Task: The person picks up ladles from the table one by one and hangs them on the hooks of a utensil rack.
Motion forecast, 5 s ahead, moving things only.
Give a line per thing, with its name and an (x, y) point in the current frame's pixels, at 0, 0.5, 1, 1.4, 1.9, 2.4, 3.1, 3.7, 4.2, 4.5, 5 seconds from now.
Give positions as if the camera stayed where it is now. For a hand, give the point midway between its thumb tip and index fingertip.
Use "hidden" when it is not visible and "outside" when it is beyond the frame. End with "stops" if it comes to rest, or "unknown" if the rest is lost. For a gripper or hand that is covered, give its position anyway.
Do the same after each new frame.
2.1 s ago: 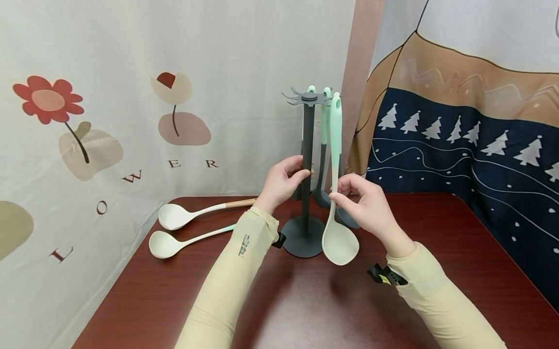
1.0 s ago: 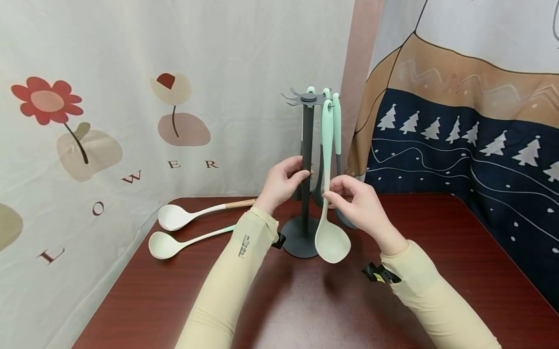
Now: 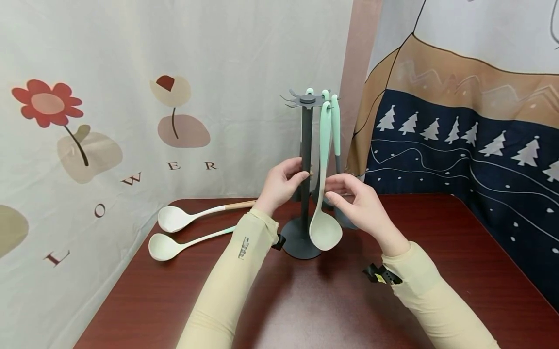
left hand: (302, 167) (302, 168) (302, 167) (302, 168) (303, 168) (302, 168) (302, 168) (301, 168) (288, 172) (283, 179) (280, 188)
right hand: (319, 189) (328, 175) (340, 147) (342, 119) (336, 103) (331, 98) (325, 99) stops

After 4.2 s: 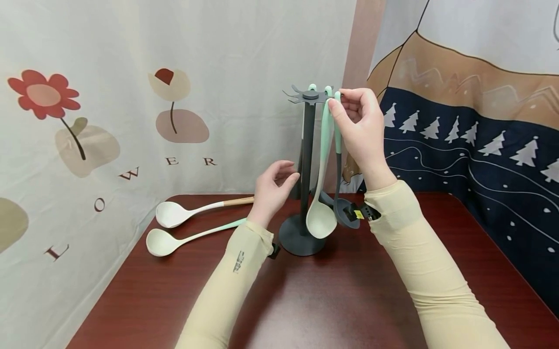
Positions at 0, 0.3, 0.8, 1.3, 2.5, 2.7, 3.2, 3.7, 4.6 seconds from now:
left hand: (289, 169) (283, 176) (280, 185) (272, 191) (241, 214) (237, 216) (229, 220) (222, 225) (215, 229)

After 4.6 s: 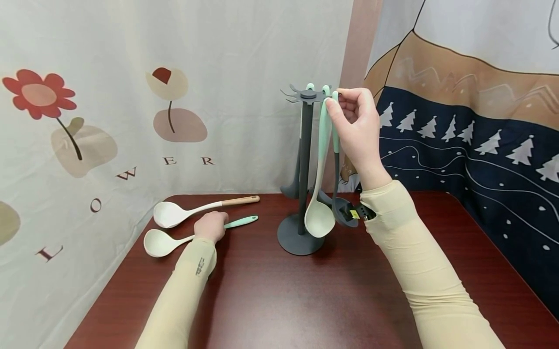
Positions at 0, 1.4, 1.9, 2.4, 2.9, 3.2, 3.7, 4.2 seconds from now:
cream ladle with mint handle: (201, 233) (215, 224) (223, 216) (232, 210) (240, 204) (245, 199) (254, 190) (261, 178)
left hand: (213, 229) (226, 215) (231, 207) (238, 201) (242, 196) (245, 191) (253, 176) (257, 163)

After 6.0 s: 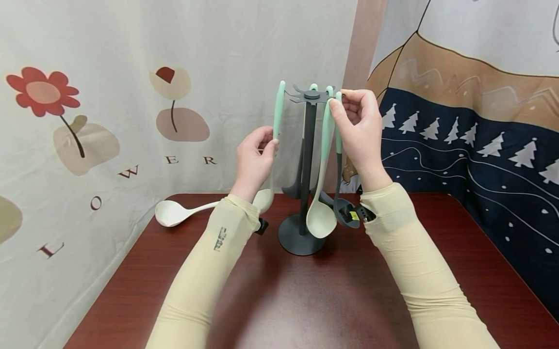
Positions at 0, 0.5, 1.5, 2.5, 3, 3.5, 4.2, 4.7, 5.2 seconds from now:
cream ladle with mint handle: (274, 152) (278, 155) (289, 160) stops
left hand: (271, 136) (275, 140) (283, 144) (276, 150) (270, 161) (263, 170) (248, 184) (242, 188) (238, 192)

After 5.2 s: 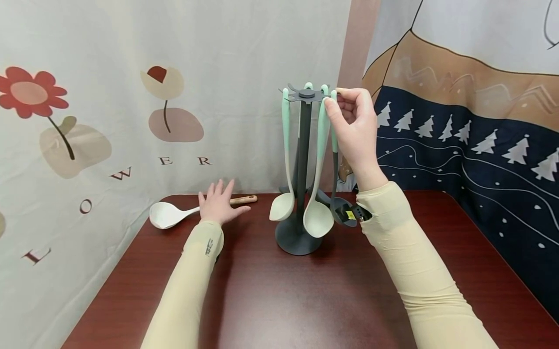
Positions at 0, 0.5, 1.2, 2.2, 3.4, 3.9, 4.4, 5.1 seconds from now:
white ladle with wooden handle: (200, 207) (200, 207) (202, 207) (203, 212) (211, 208) (219, 203) (226, 200) (237, 198)
left hand: (233, 193) (226, 198) (222, 200) (211, 209) (218, 206) (226, 199) (231, 194) (240, 191)

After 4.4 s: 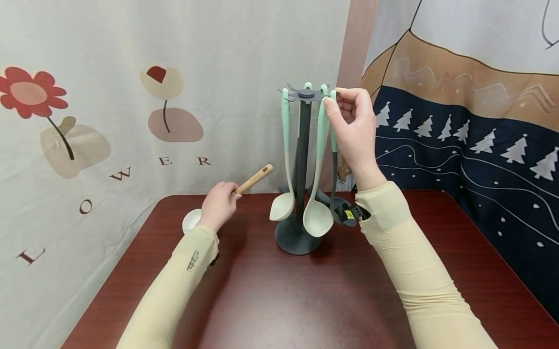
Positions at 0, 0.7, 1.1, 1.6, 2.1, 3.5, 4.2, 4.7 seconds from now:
white ladle with wooden handle: (225, 200) (236, 198) (242, 196) (248, 192) (252, 184) (280, 170) (288, 172) (290, 172)
left hand: (231, 194) (240, 191) (240, 189) (242, 186) (248, 178) (274, 162) (283, 164) (284, 164)

